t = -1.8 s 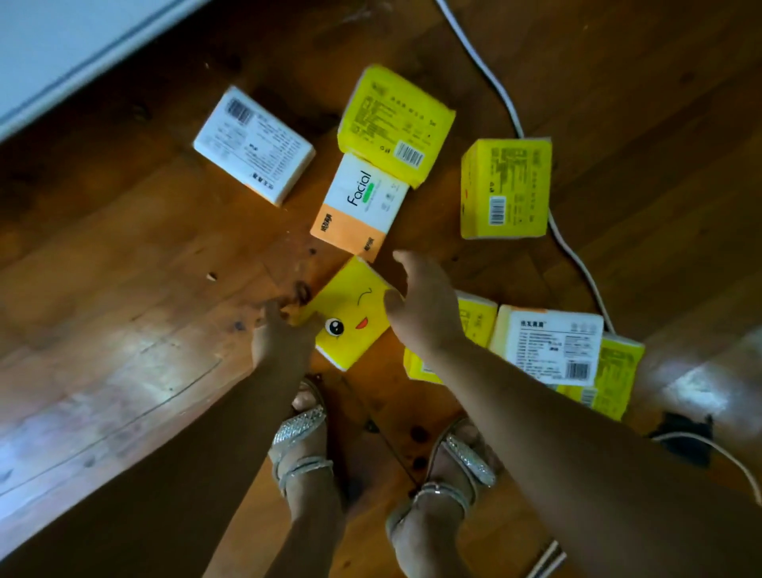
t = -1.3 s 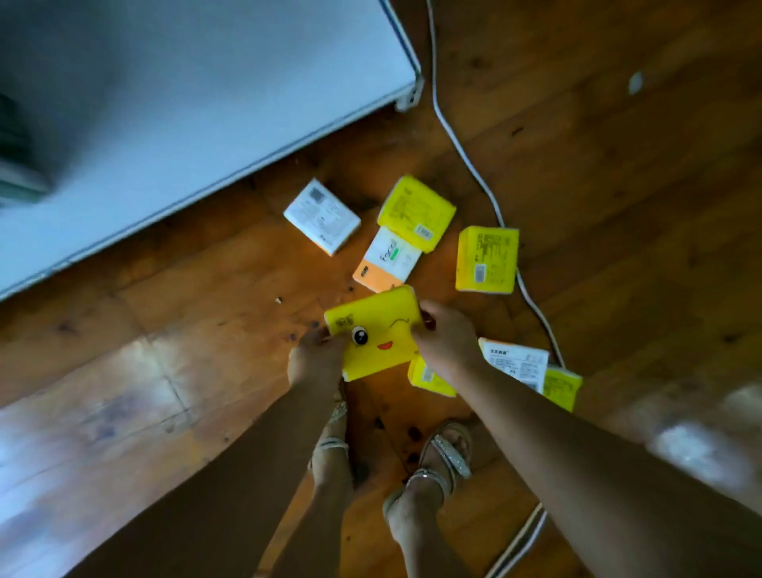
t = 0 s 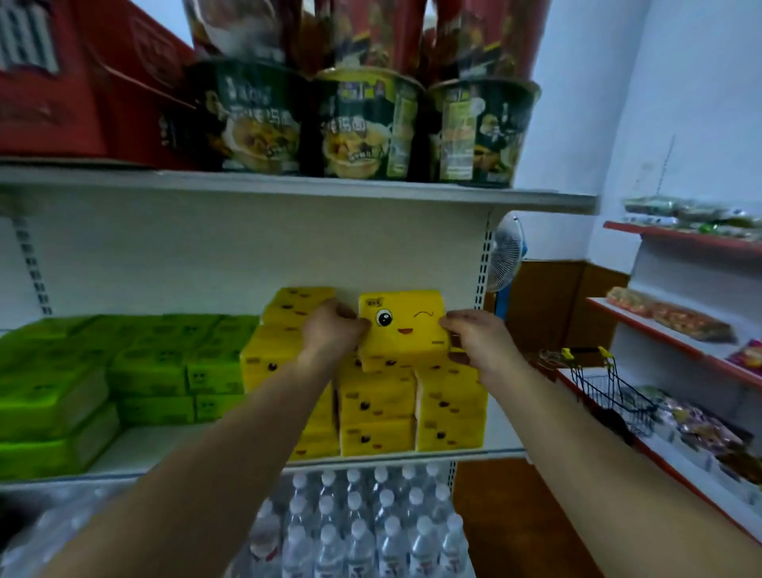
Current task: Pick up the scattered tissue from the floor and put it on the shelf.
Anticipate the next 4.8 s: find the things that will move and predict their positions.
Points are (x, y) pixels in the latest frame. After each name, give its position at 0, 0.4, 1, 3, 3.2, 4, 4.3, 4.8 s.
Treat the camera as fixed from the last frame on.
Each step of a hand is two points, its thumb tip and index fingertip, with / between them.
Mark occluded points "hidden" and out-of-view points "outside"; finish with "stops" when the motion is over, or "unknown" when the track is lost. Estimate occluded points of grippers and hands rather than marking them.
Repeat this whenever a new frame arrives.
yellow tissue pack with winking face: (402, 328) (376, 291) (368, 307) hidden hidden (365, 298) stops
yellow tissue pack with winking face: hidden hidden hidden outside outside outside (505, 508) (388, 318)
left hand: (370, 322)/(358, 319) (348, 282)/(348, 281) (343, 293)/(342, 285) unknown
right hand: (436, 320)/(436, 317) (394, 291)/(398, 296) (382, 300)/(385, 302) outside outside outside (530, 490)/(542, 456) (417, 318)/(429, 306)

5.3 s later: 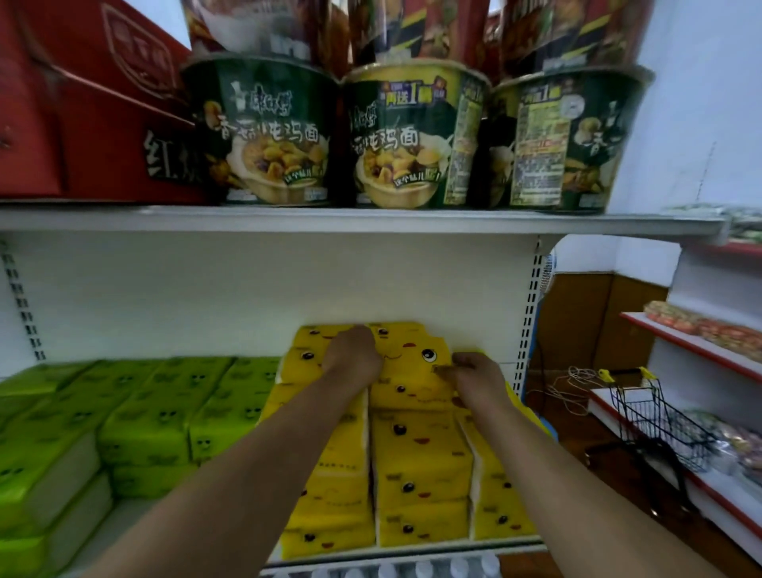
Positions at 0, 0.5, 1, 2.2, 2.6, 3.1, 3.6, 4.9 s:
yellow tissue pack with winking face: (411, 372) (407, 374) (432, 404) hidden hidden hidden hidden hidden
yellow tissue pack with winking face: outside outside outside outside outside outside outside (448, 423)
left hand: (367, 352)/(366, 342) (373, 361)/(369, 354) (632, 482)/(610, 458) outside outside outside outside (407, 417)/(390, 375)
right hand: (435, 369)/(447, 357) (428, 363)/(444, 355) (714, 504)/(701, 482) outside outside outside outside (501, 430)/(503, 405)

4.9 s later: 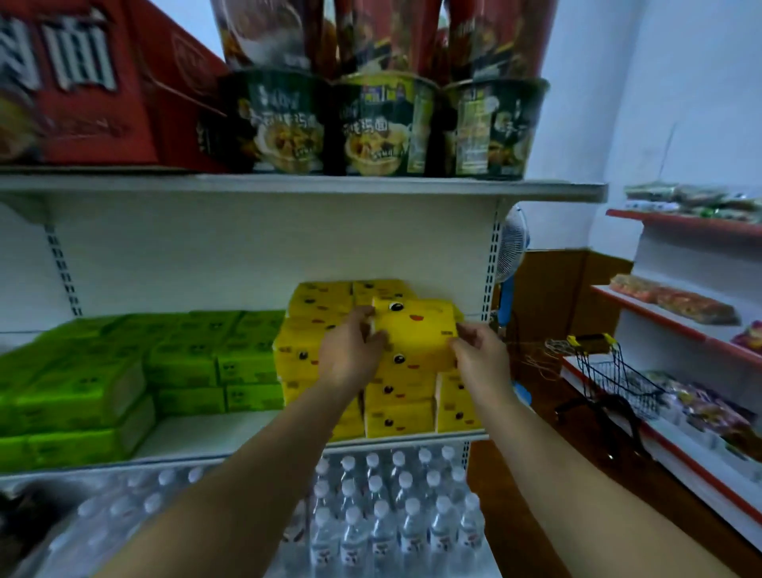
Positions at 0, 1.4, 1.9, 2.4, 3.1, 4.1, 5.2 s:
yellow tissue pack with winking face: outside outside outside outside outside (580, 366) (439, 296)
left hand: (383, 326)/(371, 301) outside unknown
right hand: (450, 334)/(453, 321) outside outside outside outside (618, 367)/(629, 359) (465, 303)/(462, 292)

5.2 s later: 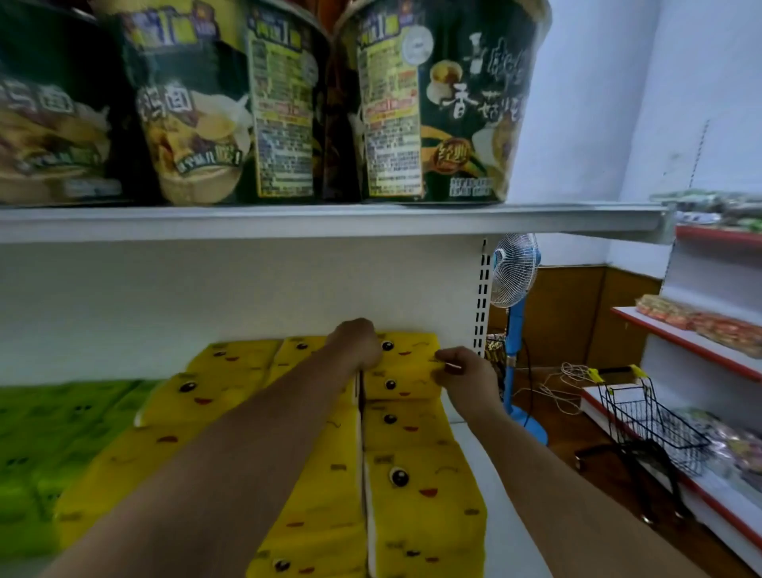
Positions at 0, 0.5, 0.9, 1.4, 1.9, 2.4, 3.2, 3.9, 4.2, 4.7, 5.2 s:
yellow tissue pack with winking face: outside outside outside outside outside outside outside (446, 395) (413, 363) (405, 399) (409, 401)
left hand: (365, 349)/(364, 345) (372, 353)/(367, 338) (525, 482)/(506, 455) outside outside outside outside (403, 403)/(395, 385) (368, 368)/(363, 345) (364, 392)/(360, 382) (371, 373)/(367, 351)
right hand: (438, 374)/(434, 358) (445, 371)/(447, 345) (567, 492)/(556, 467) outside outside outside outside (492, 411)/(498, 384) (439, 369)/(449, 355) (435, 385)/(446, 380) (455, 374)/(456, 377)

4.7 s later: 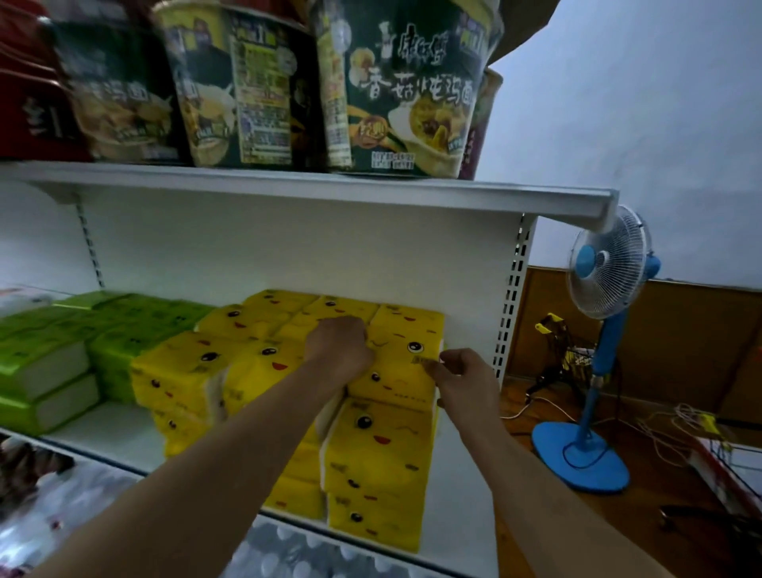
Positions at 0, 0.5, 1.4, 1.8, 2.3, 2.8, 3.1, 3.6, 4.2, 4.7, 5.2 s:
yellow tissue pack with winking face: (399, 365) (400, 366) hidden hidden hidden hidden (407, 349) (407, 349) (407, 349) (407, 349) hidden
yellow tissue pack with winking face: outside outside outside outside outside outside outside (352, 490) (391, 399) (397, 405) (397, 405)
left hand: (357, 346)/(361, 339) (362, 330)/(368, 313) outside outside outside outside outside (272, 441)/(286, 434) (352, 393)/(350, 355) (319, 419)/(318, 384) outside
right hand: (424, 356)/(437, 355) (441, 349)/(448, 355) outside outside outside outside outside (374, 522)/(408, 479) (400, 435)/(428, 389) (437, 470)/(464, 431) outside

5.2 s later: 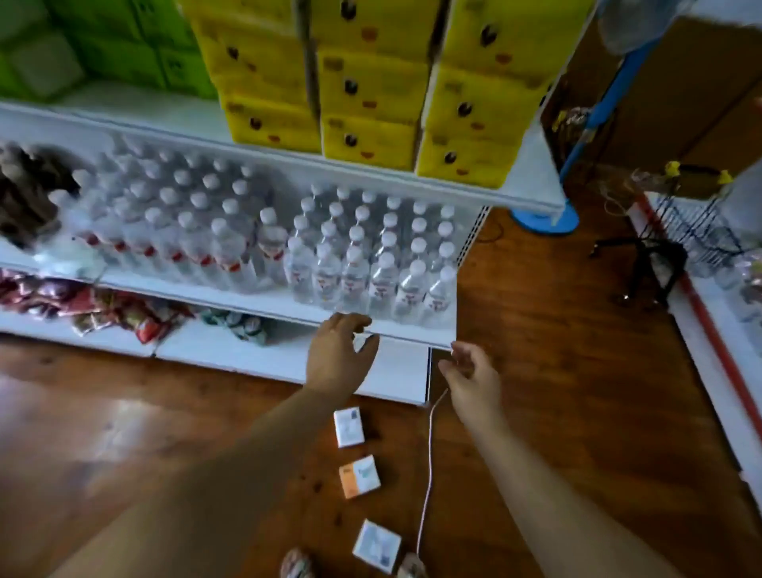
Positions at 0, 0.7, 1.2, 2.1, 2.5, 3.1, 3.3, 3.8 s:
white and orange Facial tissue pack: (377, 546) (377, 546) (366, 540) outside outside outside outside outside
left hand: (373, 333)/(367, 317) (350, 543)/(349, 535) (348, 512)/(347, 521) outside outside outside outside outside
right hand: (440, 362)/(446, 344) (390, 538)/(402, 526) (384, 524)/(386, 524) (10, 355)/outside outside outside outside outside

